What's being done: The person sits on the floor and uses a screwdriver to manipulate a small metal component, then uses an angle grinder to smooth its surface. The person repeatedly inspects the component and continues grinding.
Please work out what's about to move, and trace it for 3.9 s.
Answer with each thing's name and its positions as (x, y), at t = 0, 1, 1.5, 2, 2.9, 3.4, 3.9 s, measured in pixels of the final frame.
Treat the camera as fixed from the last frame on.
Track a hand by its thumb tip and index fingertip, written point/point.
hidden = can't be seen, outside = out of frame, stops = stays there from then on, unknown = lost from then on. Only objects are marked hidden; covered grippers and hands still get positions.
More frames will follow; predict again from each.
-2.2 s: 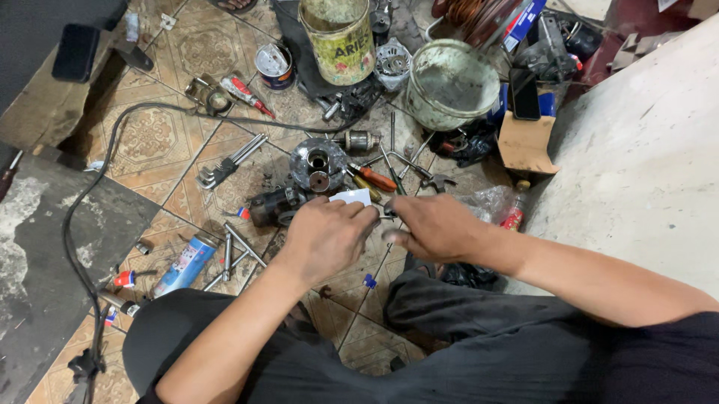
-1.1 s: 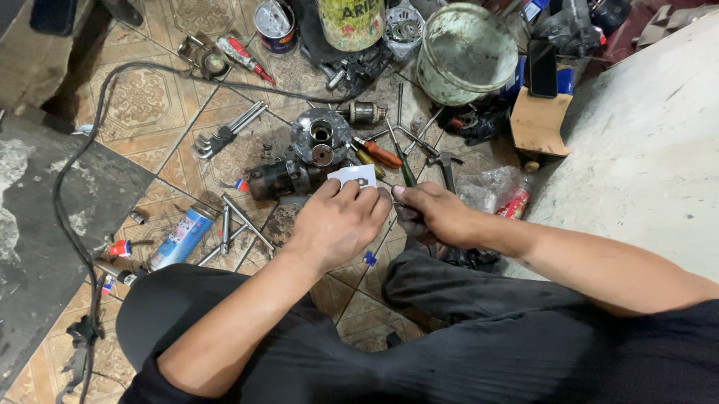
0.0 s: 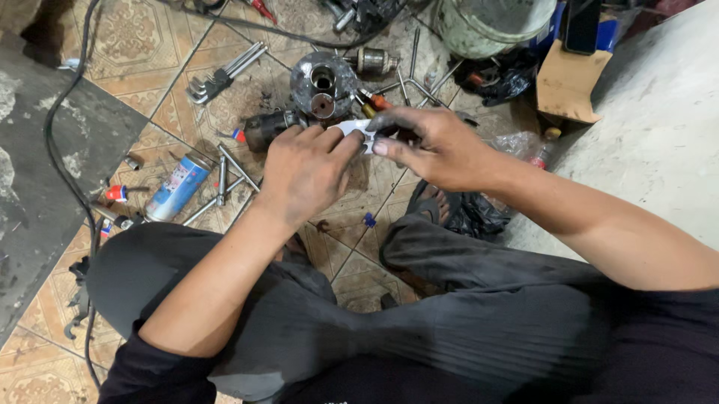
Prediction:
left hand: (345, 160)/(353, 137) (354, 149)/(345, 153) (345, 81)/(344, 80) (350, 83)/(348, 83) (357, 146)/(355, 137) (340, 132)/(345, 118) (270, 52)/(268, 36)
right hand: (382, 146)/(379, 135) (415, 118)/(421, 112) (417, 118)/(419, 114) (403, 139)/(405, 130) (367, 138)/(361, 121) (376, 97)/(375, 84) (381, 13)/(378, 6)

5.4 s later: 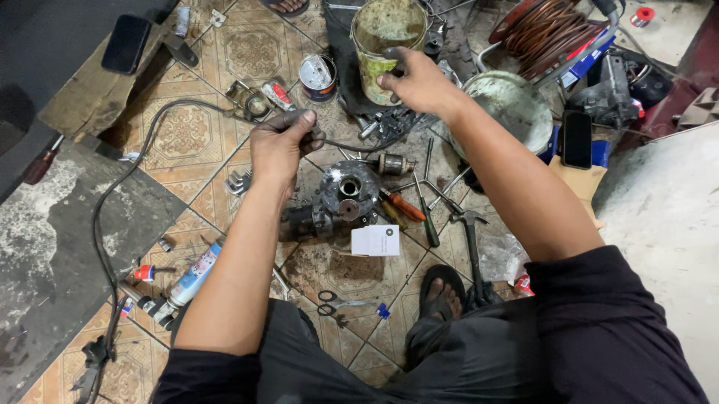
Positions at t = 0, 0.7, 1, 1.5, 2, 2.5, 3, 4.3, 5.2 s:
angle grinder: hidden hidden hidden hidden (319, 21) (305, 57) (318, 34) (352, 103) (362, 96)
left hand: (311, 115)/(312, 117) (305, 121)/(307, 118) (307, 120)/(308, 118) (302, 119)/(303, 117) (295, 119)/(297, 115) (268, 115)/(269, 110) (324, 109)/(303, 79) (406, 105)/(363, 69) (417, 111)/(387, 86)
right hand: (377, 80)/(381, 53) (373, 82)/(379, 56) (377, 80)/(382, 55) (396, 58)/(398, 42) (329, 75)/(373, 15) (291, 79)/(309, 10) (306, 69)/outside (539, 2)/(530, 8) (421, 114)/(448, 32)

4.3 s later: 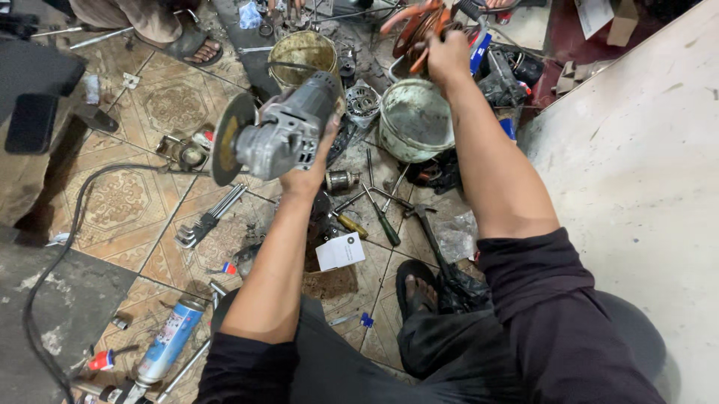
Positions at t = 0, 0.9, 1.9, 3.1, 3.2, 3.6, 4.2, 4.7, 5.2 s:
angle grinder: (286, 129) (295, 122) (531, 32) (429, 136) (437, 143) (403, 181) (386, 207) stops
left hand: (337, 121)/(289, 97) (348, 124)/(315, 108) (275, 175)/(262, 163) (407, 236)/(385, 194) (378, 224)/(365, 198) (321, 219)/(314, 208) (286, 213)/(324, 214) (279, 216)/(332, 221) (276, 215)/(329, 219)
right hand: (422, 16)/(416, 22) (352, 126)/(355, 51) outside (422, 117)/(419, 117) (429, 132)/(427, 127) (414, 221)/(420, 170) (410, 239)/(408, 183) stops

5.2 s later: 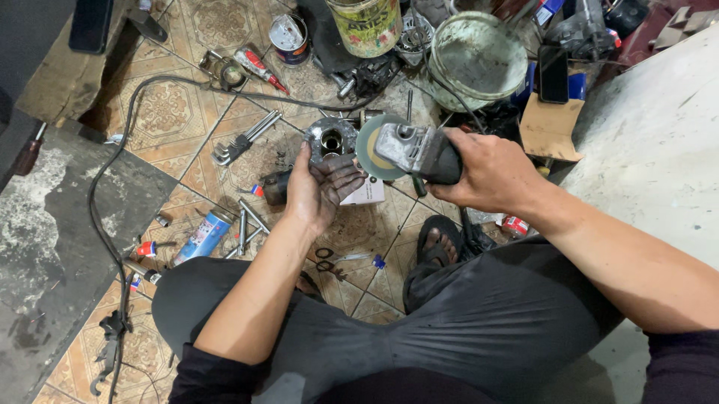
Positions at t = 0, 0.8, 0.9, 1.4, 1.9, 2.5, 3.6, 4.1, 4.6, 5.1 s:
angle grinder: (413, 151) (417, 161) (414, 163) (412, 164) (412, 165) (411, 165) (418, 160) (419, 155) (418, 154) (430, 127)
left hand: (303, 144)/(355, 157) (306, 147)/(358, 163) (308, 149)/(361, 167) (305, 149)/(359, 170) (304, 149)/(358, 170) (305, 150)/(358, 169) (303, 149)/(358, 166) (301, 149)/(355, 164) (300, 148)/(355, 166) (349, 164)/(356, 165)
right hand: (433, 190)/(439, 135) (435, 197)/(440, 145) (433, 198)/(438, 150) (432, 199)/(438, 150) (434, 200)/(438, 148) (434, 201)/(436, 151) (440, 198)/(442, 145) (437, 195)/(443, 141) (435, 192)/(440, 137) (441, 170)/(460, 116)

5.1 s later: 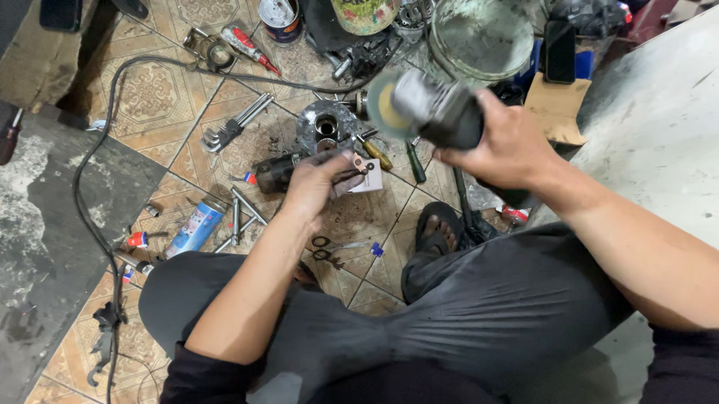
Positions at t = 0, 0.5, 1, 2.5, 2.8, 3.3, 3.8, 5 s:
angle grinder: (429, 110) (456, 82) (452, 84) (458, 165) (452, 165) (450, 164) (435, 174) (435, 174)
small copper contact plate: (358, 163) hidden hidden hidden hidden (329, 156) (344, 158) (335, 134)
left hand: (344, 150)/(351, 151) (424, 176)/(411, 127) (445, 186)/(417, 121) (328, 172)/(327, 164) (307, 158)/(303, 157) (329, 158)/(323, 150) (344, 159)/(342, 151) (335, 133)/(333, 129)
right hand: (440, 156)/(460, 98) (446, 41)/(448, 43) (461, 25)/(448, 41) (443, 169)/(444, 168) (438, 173)/(442, 172) (437, 165)/(453, 174) (381, 172)/(380, 159) (363, 145)/(355, 137)

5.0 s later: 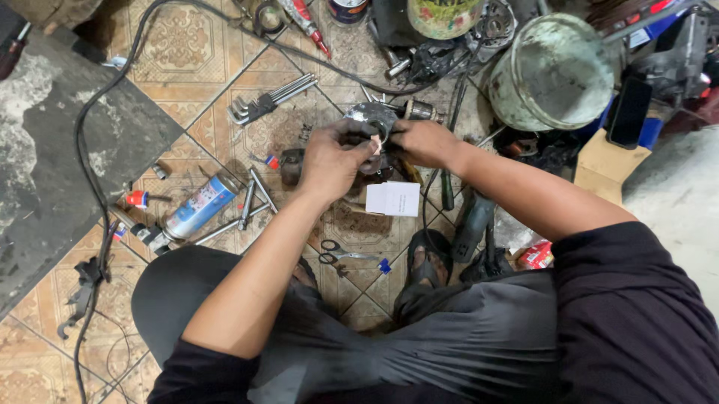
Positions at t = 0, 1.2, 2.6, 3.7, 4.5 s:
small copper contact plate: (376, 144) (381, 172) (379, 165) (379, 161) (388, 168)
left hand: (377, 143)/(376, 138) (378, 184)/(375, 170) (370, 161)/(371, 153) (375, 160)/(382, 149) (382, 179)/(379, 156)
right hand: (396, 155)/(390, 144) (389, 159)/(389, 152) (394, 175)/(388, 164) (396, 181)/(394, 159) (399, 176)/(394, 161)

